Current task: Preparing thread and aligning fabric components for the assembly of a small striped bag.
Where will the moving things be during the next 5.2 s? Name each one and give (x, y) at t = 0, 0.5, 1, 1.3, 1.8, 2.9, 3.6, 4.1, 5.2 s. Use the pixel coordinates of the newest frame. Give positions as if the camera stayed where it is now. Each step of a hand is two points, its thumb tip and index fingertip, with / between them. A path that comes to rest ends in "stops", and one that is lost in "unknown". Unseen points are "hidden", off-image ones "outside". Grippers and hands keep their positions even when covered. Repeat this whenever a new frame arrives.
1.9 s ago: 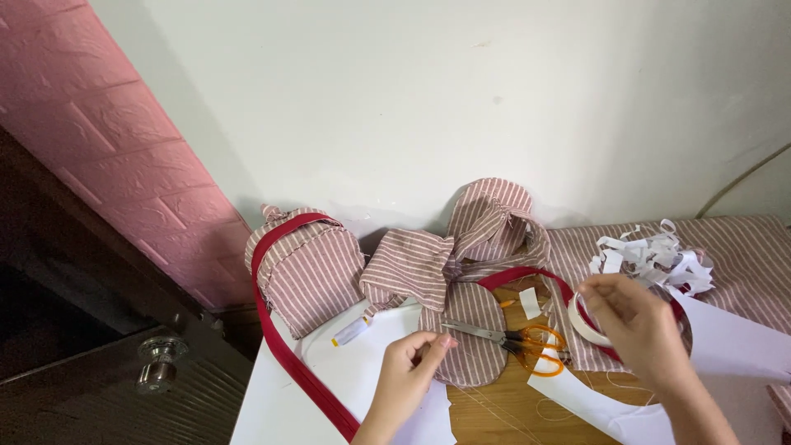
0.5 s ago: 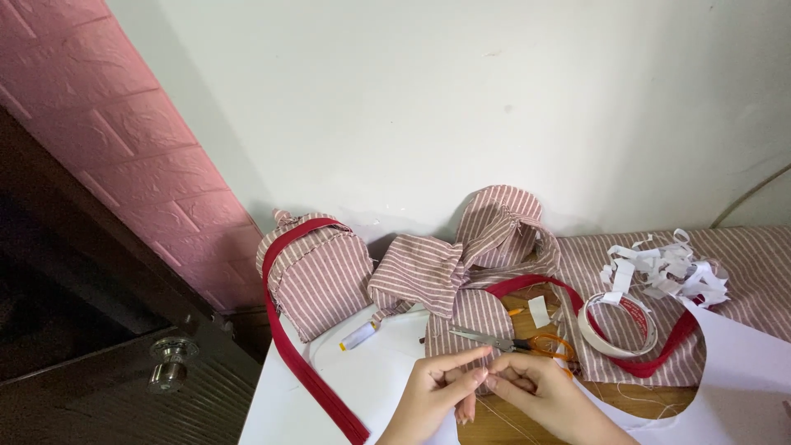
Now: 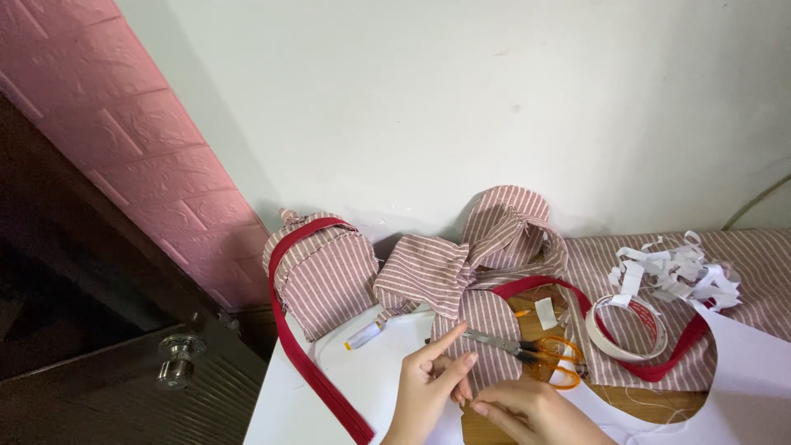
thin white thread strand: (471, 398) (481, 391) (501, 352) (491, 372) (500, 364) (481, 348) (511, 374) (502, 383) (497, 375)
left hand: (474, 358)/(466, 320) (477, 369)/(471, 325) (465, 352)/(445, 309) (486, 376)/(475, 326) (501, 394)/(504, 346) (436, 345)/(450, 316) (501, 394)/(510, 380) (514, 430)/(518, 411) (490, 369)/(485, 335)
right hand: (474, 411)/(487, 421) (492, 391)/(478, 397) (578, 341)/(557, 331) (568, 341)/(555, 307) (513, 361)/(496, 358) (528, 349)/(523, 347) (513, 370)/(497, 334) (504, 377)/(492, 376) (511, 372)/(499, 364)

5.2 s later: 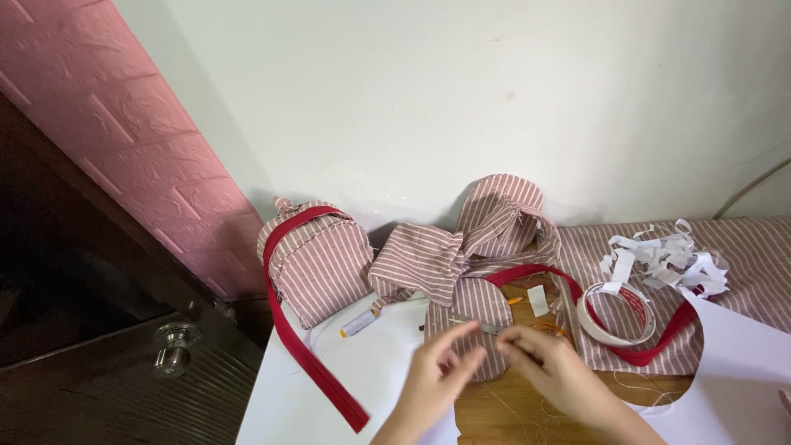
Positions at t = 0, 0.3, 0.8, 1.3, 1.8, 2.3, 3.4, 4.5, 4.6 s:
orange-handled scissors: (514, 333) (514, 333) (514, 333) (514, 333) (514, 333) (514, 333) (514, 333) (502, 334) (485, 350)
thin white thread strand: (489, 361) (488, 362) (482, 352) (488, 335) (488, 354) (478, 329) (500, 324) (432, 307) (430, 307)
left hand: (483, 355)/(479, 322) (487, 365)/(496, 365) (462, 342)/(469, 339) (449, 326)/(461, 334) (480, 352)/(487, 351) (444, 331)/(446, 323) (473, 321)/(485, 319) (424, 300)/(434, 293) (422, 299)/(431, 294)
right hand: (504, 358)/(492, 350) (498, 357)/(490, 359) (497, 367)/(496, 377) (533, 342)/(528, 349) (495, 366)/(474, 329) (512, 332)/(506, 341) (530, 332)/(525, 321) (517, 367)/(488, 326) (499, 385)/(473, 345)

